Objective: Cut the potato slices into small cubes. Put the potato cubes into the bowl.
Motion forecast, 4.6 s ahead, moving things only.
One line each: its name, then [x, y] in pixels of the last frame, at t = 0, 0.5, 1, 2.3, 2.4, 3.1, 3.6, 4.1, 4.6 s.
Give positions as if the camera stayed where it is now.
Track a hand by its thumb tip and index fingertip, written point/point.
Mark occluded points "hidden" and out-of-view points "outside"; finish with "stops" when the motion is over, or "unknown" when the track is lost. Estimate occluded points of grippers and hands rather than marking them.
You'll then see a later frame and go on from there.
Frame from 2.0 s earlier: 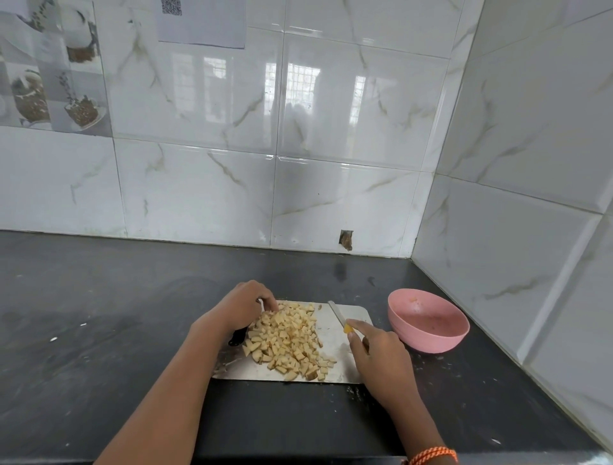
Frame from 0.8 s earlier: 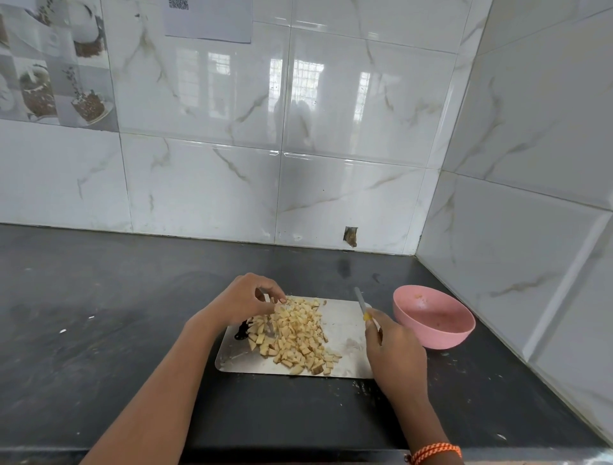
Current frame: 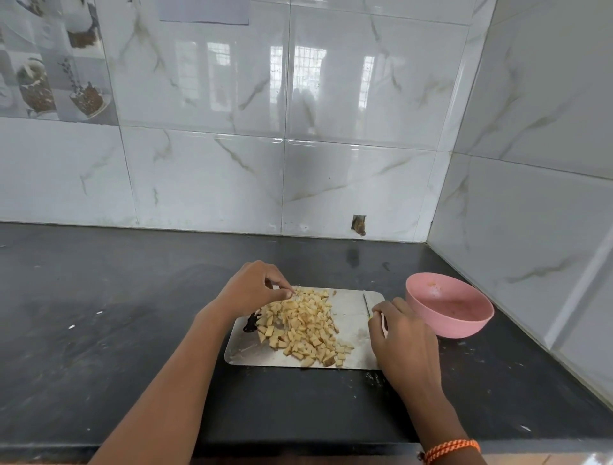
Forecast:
yellow-handled knife: [371, 315] [354, 218] stops
left hand: [292, 294]/[294, 295] [289, 276]/[299, 279] [293, 262]/[302, 262] [285, 283]/[292, 274] [284, 277]/[289, 270] [248, 279]/[265, 273] [253, 281]/[268, 278] [258, 290]/[270, 285] [261, 293]/[270, 284]
right hand: [380, 313]/[377, 317] [358, 300]/[346, 299] [307, 275]/[291, 280] [322, 285]/[313, 284] [321, 280]/[313, 281] [255, 304]/[251, 295] [257, 319]/[250, 313] [321, 288]/[312, 280] [276, 344]/[264, 338]

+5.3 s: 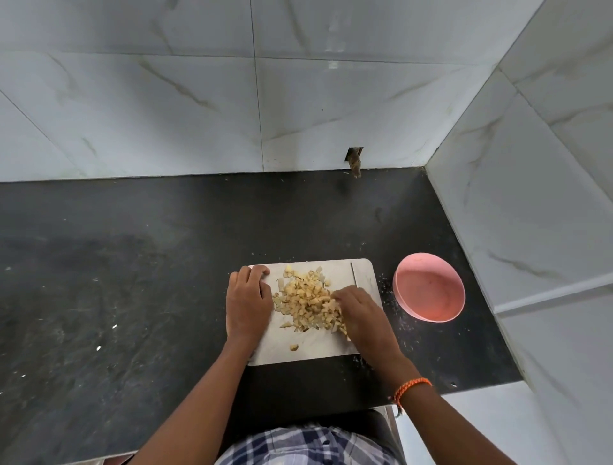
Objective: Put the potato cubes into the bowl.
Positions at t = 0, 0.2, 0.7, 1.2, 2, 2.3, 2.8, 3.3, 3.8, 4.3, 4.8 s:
bunch of potato cubes: [310, 302] [311, 303] [310, 298] [301, 298] [304, 294] [306, 292] [315, 277] [328, 283] [422, 265] [417, 277] [306, 302]
right hand: [342, 306]/[334, 298] [352, 320]/[353, 304] [331, 319]/[337, 302] [318, 293]/[315, 279] [287, 305]/[296, 284] [290, 299]/[295, 298] [305, 270]/[308, 275] [317, 270]/[315, 283] [411, 253]/[413, 257] [412, 272]/[422, 259] [317, 284]/[317, 281]

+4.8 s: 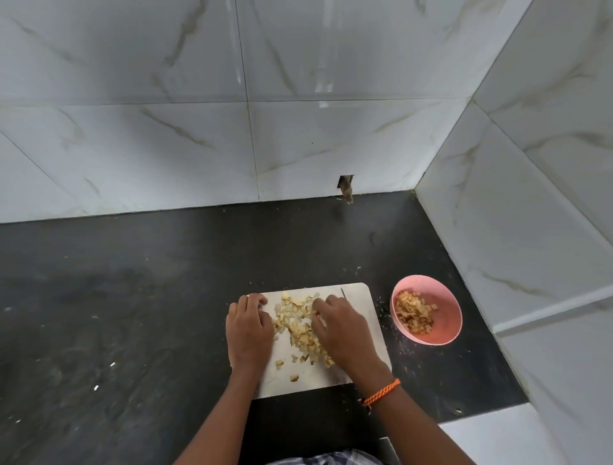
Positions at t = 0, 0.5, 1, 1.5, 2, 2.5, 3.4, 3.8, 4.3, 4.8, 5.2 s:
bunch of potato cubes: [305, 330] [299, 327] [296, 325] [292, 326] [308, 330] [308, 330] [306, 322] [303, 325] [316, 326] [312, 326] [316, 330]
left hand: [259, 314]/[265, 304] [256, 310]/[266, 304] [257, 293]/[265, 283] [229, 291]/[238, 281] [226, 292]/[237, 287] [225, 294]/[236, 289] [250, 300]/[262, 295] [256, 303]/[267, 301] [248, 301]/[262, 291] [249, 304]/[264, 294] [248, 304]/[263, 296]
right hand: [315, 312]/[314, 308] [314, 325]/[307, 322] [299, 323]/[292, 300] [295, 318]/[290, 315] [235, 378]/[223, 366] [237, 379]/[230, 367] [289, 319]/[277, 316] [295, 308]/[284, 293] [264, 329]/[256, 320] [290, 326]/[284, 325] [266, 360]/[258, 355]

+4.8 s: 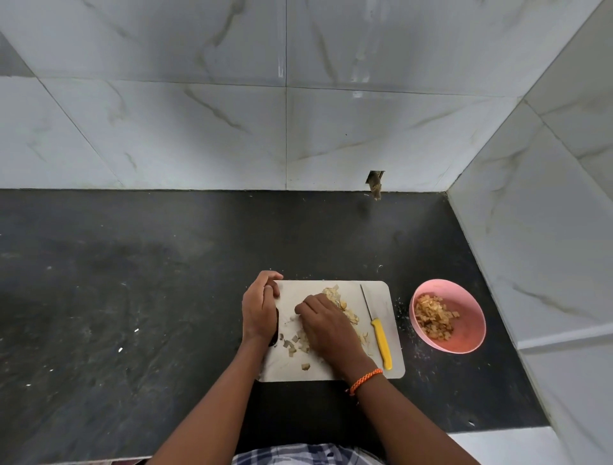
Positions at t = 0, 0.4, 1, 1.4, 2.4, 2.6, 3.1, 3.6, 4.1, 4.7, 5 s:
left hand: [268, 289]/[284, 281] [267, 289]/[283, 283] [269, 289]/[284, 288] [269, 290]/[284, 292] stops
right hand: [306, 316]/[300, 313] [280, 345]/[272, 339] [327, 324]/[320, 318] [344, 324]/[340, 317] [367, 342]/[364, 326] [353, 354]/[364, 334] [333, 361]/[358, 325] [333, 337]/[337, 318] [332, 315]/[331, 307] [298, 316]/[316, 295] [311, 312]/[314, 306]

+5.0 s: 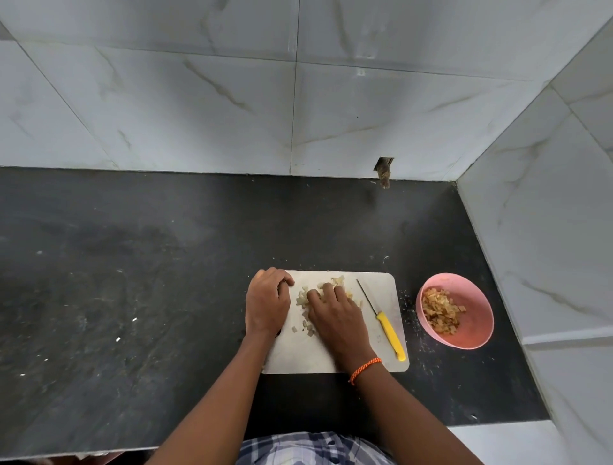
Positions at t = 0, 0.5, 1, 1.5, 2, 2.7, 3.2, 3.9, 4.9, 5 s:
bunch of potato cubes: [327, 305] [343, 292] [413, 284] [444, 301] [327, 313] [334, 307] [326, 318] [331, 319] [318, 314] [318, 314]
left hand: [275, 285]/[290, 286] [276, 283]/[290, 287] [275, 285]/[291, 287] [275, 284]/[291, 286] [275, 284]/[290, 287] [276, 279]/[280, 259] [276, 277]/[279, 259] [276, 278]/[281, 262] stops
right hand: [316, 304]/[319, 298] [334, 281]/[333, 290] [413, 267]/[401, 277] [444, 292]/[458, 285] [346, 289]/[339, 288] [306, 294]/[301, 287] [346, 297]/[336, 284] [345, 335]/[358, 308] [337, 294]/[338, 289] [321, 295]/[339, 289]

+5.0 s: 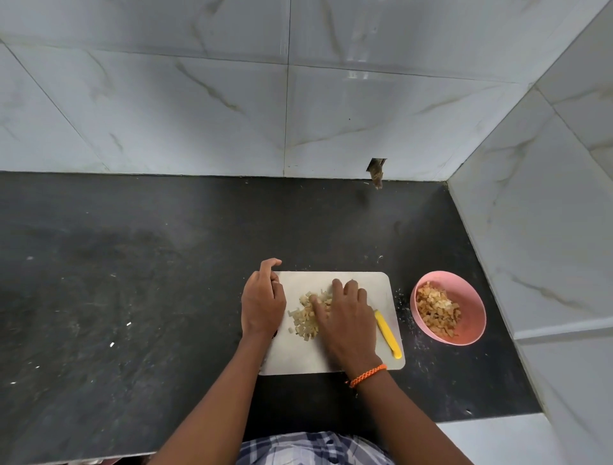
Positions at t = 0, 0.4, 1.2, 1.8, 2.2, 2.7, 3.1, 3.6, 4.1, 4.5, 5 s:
bunch of potato cubes: [314, 314] [317, 309] [338, 294] [448, 282] [338, 321] [323, 307] [320, 303] [331, 318] [321, 305] [321, 310] [333, 318]
right hand: [317, 295]/[335, 289] [301, 308]/[309, 295] [334, 281]/[335, 297] [440, 268]/[436, 276] [434, 285]/[443, 278] [333, 297]/[325, 297] [331, 286]/[323, 281] [285, 322]/[277, 317] [328, 299]/[319, 291] [326, 310]/[316, 312] [354, 315]/[342, 299]

